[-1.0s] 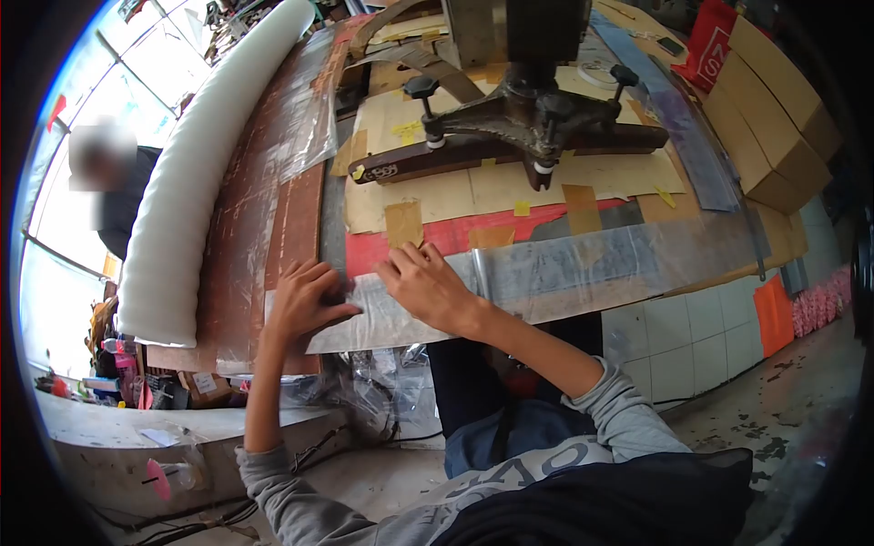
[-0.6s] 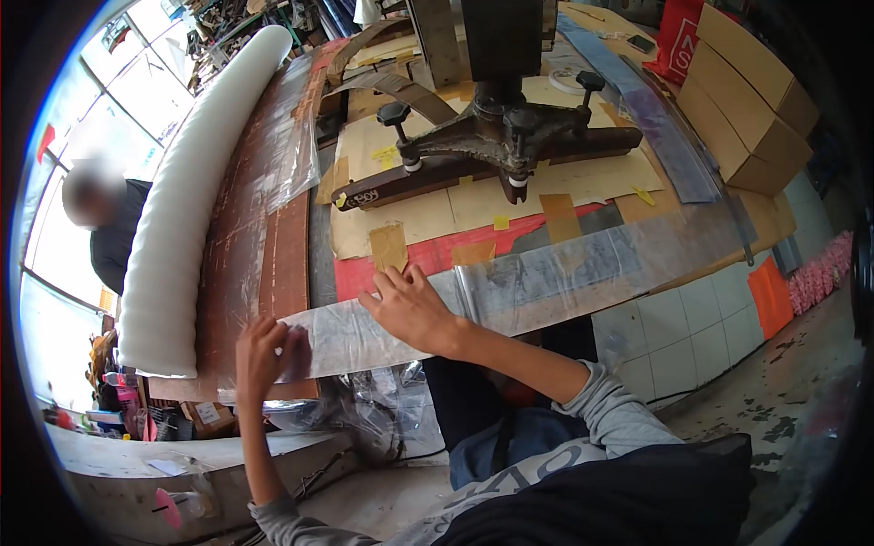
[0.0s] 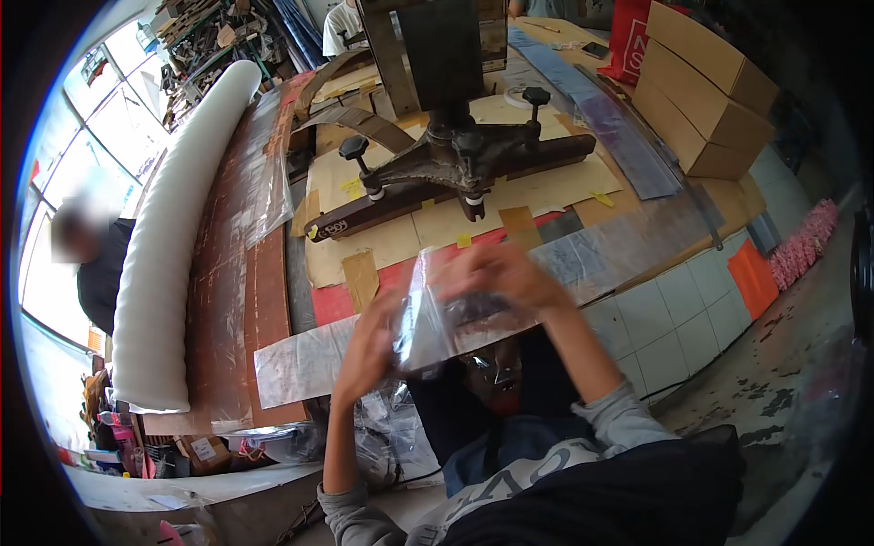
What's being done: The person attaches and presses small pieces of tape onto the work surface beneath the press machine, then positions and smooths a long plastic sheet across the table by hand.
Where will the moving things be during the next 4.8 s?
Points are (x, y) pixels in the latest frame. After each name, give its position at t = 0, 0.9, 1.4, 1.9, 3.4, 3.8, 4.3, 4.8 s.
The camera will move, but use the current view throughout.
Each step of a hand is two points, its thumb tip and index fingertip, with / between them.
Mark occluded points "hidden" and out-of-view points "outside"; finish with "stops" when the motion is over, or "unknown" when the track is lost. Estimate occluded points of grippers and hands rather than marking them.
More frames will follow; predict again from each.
long translucent plastic strip: (478, 300) (494, 299) (482, 300) (483, 305) (484, 310) (486, 306) (492, 311) (497, 307)
thin clear plastic film: (426, 311) (829, 379) hidden hidden hidden hidden hidden hidden
left hand: (399, 335)/(394, 298) (656, 271)/(652, 227) (638, 253)/(639, 222) (639, 254)/(642, 229) (479, 288)/(464, 243) (480, 306)/(467, 274) (495, 309)/(477, 273) (496, 307)/(477, 273)

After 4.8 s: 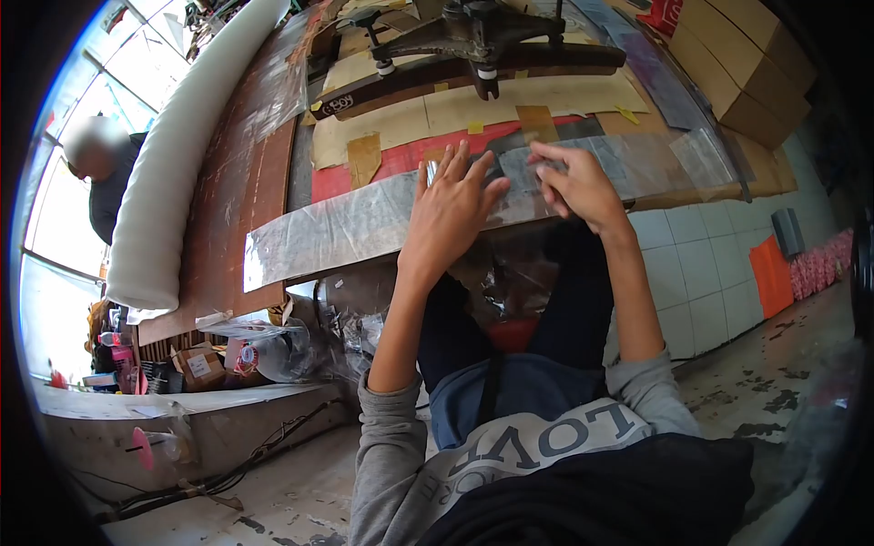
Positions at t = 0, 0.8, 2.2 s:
left hand: (501, 184)/(484, 150) (495, 166)/(480, 139) (503, 153)/(492, 119)
right hand: (538, 170)/(529, 152) (514, 145)/(509, 126) (525, 143)/(516, 126)

